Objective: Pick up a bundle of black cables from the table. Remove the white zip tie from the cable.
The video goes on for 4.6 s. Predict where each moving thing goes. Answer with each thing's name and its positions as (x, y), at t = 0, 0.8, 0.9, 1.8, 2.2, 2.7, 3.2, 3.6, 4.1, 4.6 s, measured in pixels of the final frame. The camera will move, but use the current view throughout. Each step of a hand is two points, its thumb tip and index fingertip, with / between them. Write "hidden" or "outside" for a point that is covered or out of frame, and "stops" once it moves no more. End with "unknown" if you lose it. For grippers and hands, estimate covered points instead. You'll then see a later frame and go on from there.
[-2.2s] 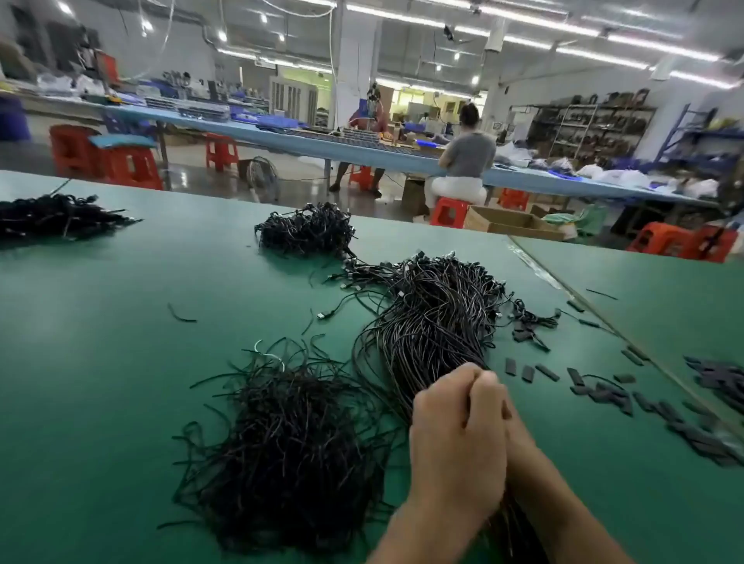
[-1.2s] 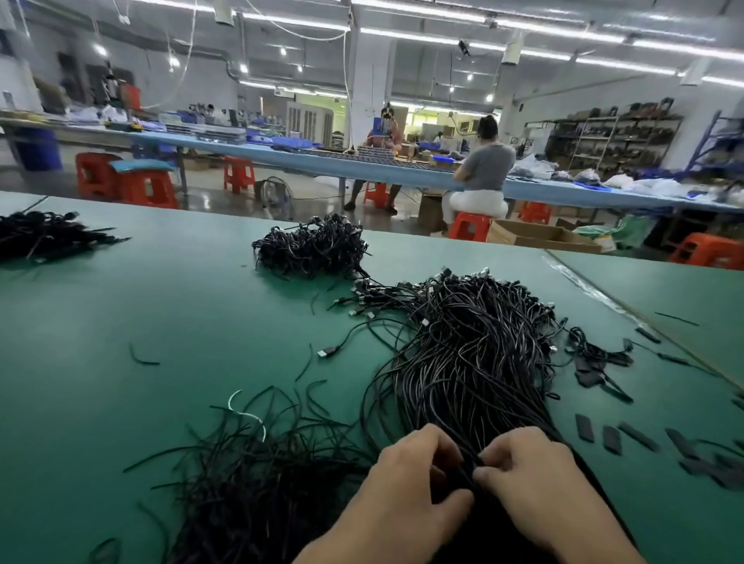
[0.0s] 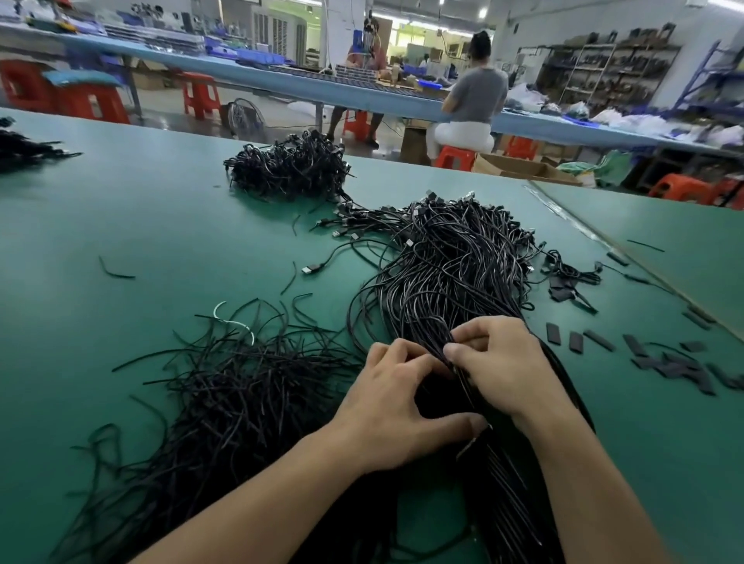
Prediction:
black USB cable: (453, 347) (453, 326) (451, 298) (448, 317) (441, 301) (427, 269) (375, 262) (369, 226) (336, 303) (380, 309)
left hand: (488, 433)/(458, 375) (494, 457)/(470, 409) (491, 453)/(471, 407) (430, 352)/(424, 333) (429, 333)/(425, 276) (343, 170)/(375, 249) (366, 203)/(338, 239) (343, 223)/(345, 228) (379, 301)/(310, 310) (374, 308)/(325, 361)
right hand: (443, 345)/(448, 341) (448, 332)/(458, 352) (444, 291)/(440, 307) (485, 285)/(462, 301) (376, 320)/(382, 360) (513, 289)/(556, 343) (427, 294)/(414, 260) (484, 229)/(438, 267) (393, 345)/(401, 285) (386, 289)/(391, 318)

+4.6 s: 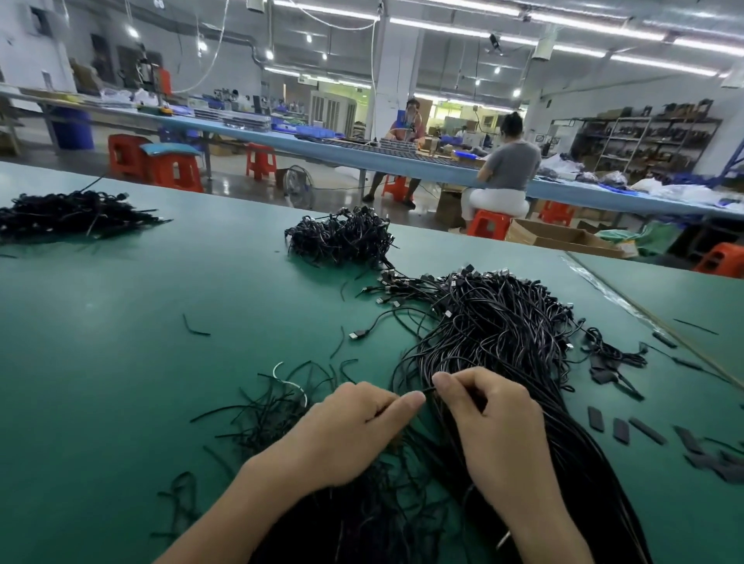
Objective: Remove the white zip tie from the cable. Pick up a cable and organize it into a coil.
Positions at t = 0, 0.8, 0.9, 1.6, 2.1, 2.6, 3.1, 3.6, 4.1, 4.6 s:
black USB cable: (428, 391) (375, 414) (378, 431) (391, 391) (390, 399) (401, 391) (371, 390) (389, 437) (402, 448) (396, 444)
left hand: (424, 391)/(376, 434) (377, 333)/(414, 332) (389, 350)/(419, 349) (409, 358)/(419, 414) (410, 369)/(434, 394) (398, 351)/(367, 397) (368, 328)/(406, 341) (407, 376)/(429, 443) (424, 396)/(386, 444) (413, 395)/(392, 433)
right hand: (434, 373)/(437, 399) (379, 424)/(389, 457) (382, 431)/(395, 464) (426, 379)/(420, 396) (395, 403)/(395, 429) (420, 377)/(405, 393) (388, 418)/(393, 449) (402, 428)/(404, 430) (405, 424)/(415, 420) (404, 420)/(414, 422)

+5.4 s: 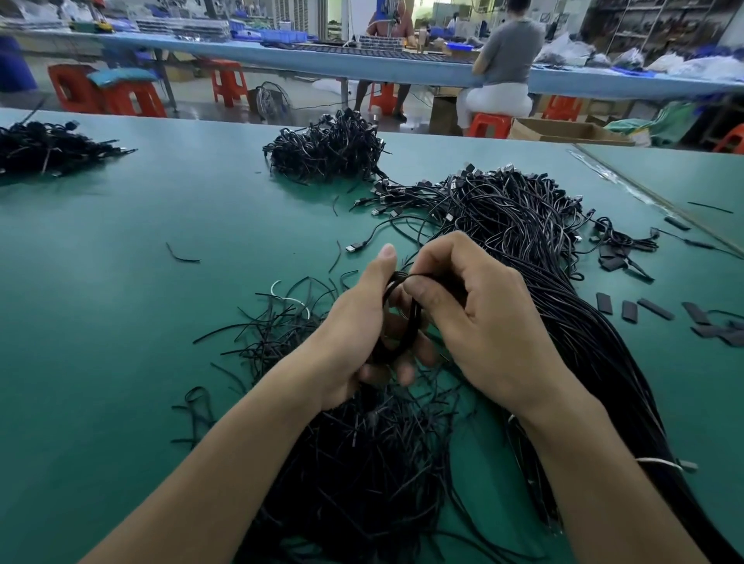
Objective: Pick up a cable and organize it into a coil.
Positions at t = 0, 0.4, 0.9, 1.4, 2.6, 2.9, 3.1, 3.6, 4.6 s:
black USB cable: (401, 320) (362, 278) (364, 285) (394, 291) (376, 313) (387, 303) (389, 300) (380, 315) (392, 332)
black twist tie: hidden hidden hidden (414, 294) (354, 277) (387, 282) (401, 282) hidden hidden
left hand: (393, 246)/(433, 323) (353, 234)/(333, 304) (363, 240)/(335, 309) (388, 240)/(390, 315) (380, 262)/(374, 327) (386, 236)/(401, 330) (407, 272)/(405, 297) (395, 296)/(379, 315) (404, 339)/(402, 333)
right hand: (406, 279)/(411, 280) (411, 400)/(441, 393) (414, 412)/(435, 401) (420, 287)/(420, 285) (371, 300)/(366, 296) (398, 277)/(390, 273) (410, 272)/(405, 269) (390, 306)/(390, 308) (397, 326)/(402, 328)

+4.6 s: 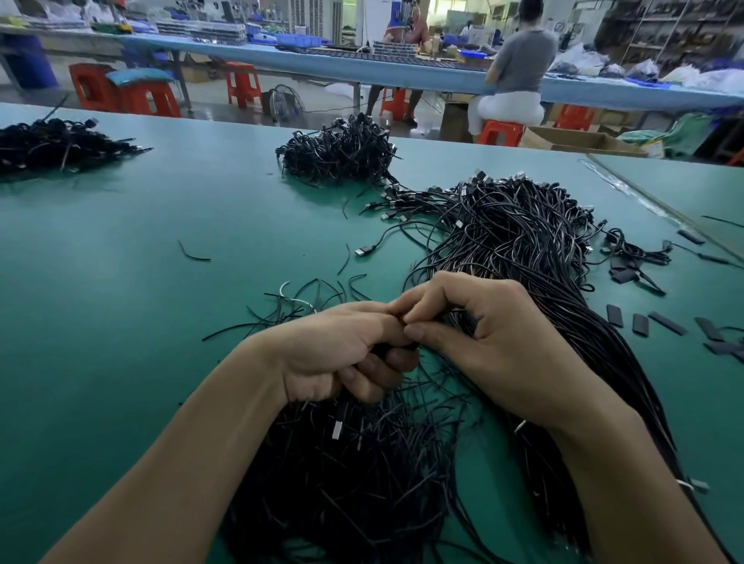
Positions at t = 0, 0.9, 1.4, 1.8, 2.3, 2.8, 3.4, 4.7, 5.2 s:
black USB cable: (401, 337) (421, 277) (422, 259) (445, 275) (462, 249) (417, 289) (423, 269) (417, 304) (417, 268)
left hand: (413, 344)/(411, 339) (436, 288)/(453, 282) (435, 270)/(450, 262) (404, 315)/(458, 280) (476, 371)/(464, 267) (415, 250)/(414, 293) (431, 260)/(438, 242) (437, 337)/(418, 344) (392, 285)/(420, 271)
right hand: (406, 332)/(411, 334) (430, 268)/(441, 269) (430, 264)/(443, 271) (463, 262)/(489, 273) (472, 249)/(498, 261) (434, 303)/(432, 308) (440, 263)/(497, 243) (412, 313)/(428, 311) (430, 266)/(455, 265)

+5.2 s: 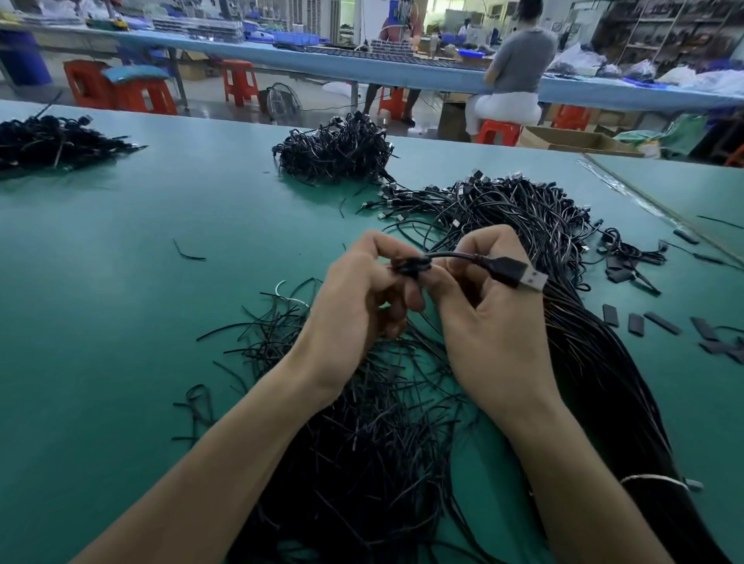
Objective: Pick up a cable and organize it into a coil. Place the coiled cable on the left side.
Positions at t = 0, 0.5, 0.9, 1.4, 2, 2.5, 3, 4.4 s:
black USB cable: (413, 267) (414, 290) (418, 288) (422, 277) (415, 269) (258, 264) (268, 309) (268, 309)
black twist tie: (423, 267) (425, 280) (426, 291) (426, 276) (419, 271) hidden hidden hidden
left hand: (387, 285)/(416, 270) (438, 289)/(401, 234) (436, 296)/(419, 284) (372, 237)/(415, 280) (415, 283)/(413, 270) (265, 271)/(255, 262) (284, 211)/(272, 214) (303, 254)/(323, 272)
right hand: (425, 266)/(450, 264) (432, 276)/(472, 280) (430, 281)/(463, 287) (433, 271)/(458, 286) (417, 279)/(455, 294) (493, 302)/(482, 301) (465, 352)/(499, 335) (328, 357)/(308, 365)

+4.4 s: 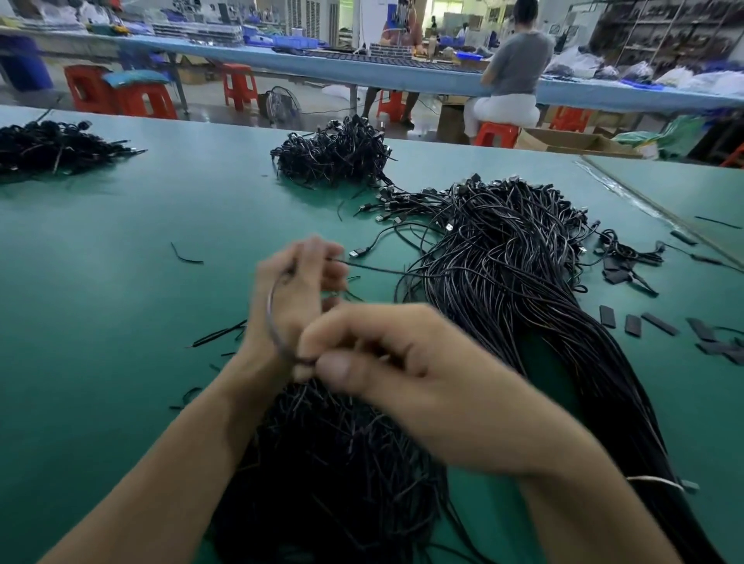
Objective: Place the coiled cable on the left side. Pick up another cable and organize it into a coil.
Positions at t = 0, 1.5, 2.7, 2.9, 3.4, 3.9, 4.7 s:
black USB cable: (285, 314) (404, 229) (404, 303) (414, 292) (346, 318) (396, 315) (390, 332)
left hand: (300, 257)/(319, 275) (342, 234)/(354, 254) (396, 293)/(374, 331) (419, 283)/(399, 361) (359, 238)/(397, 241) (421, 272)/(439, 327) (408, 290)/(426, 335)
right hand: (322, 360)/(302, 368) (507, 225)/(484, 254) (415, 294)/(409, 311) (417, 277)/(410, 289) (361, 339)/(376, 367) (415, 286)/(426, 294) (398, 284)/(404, 309)

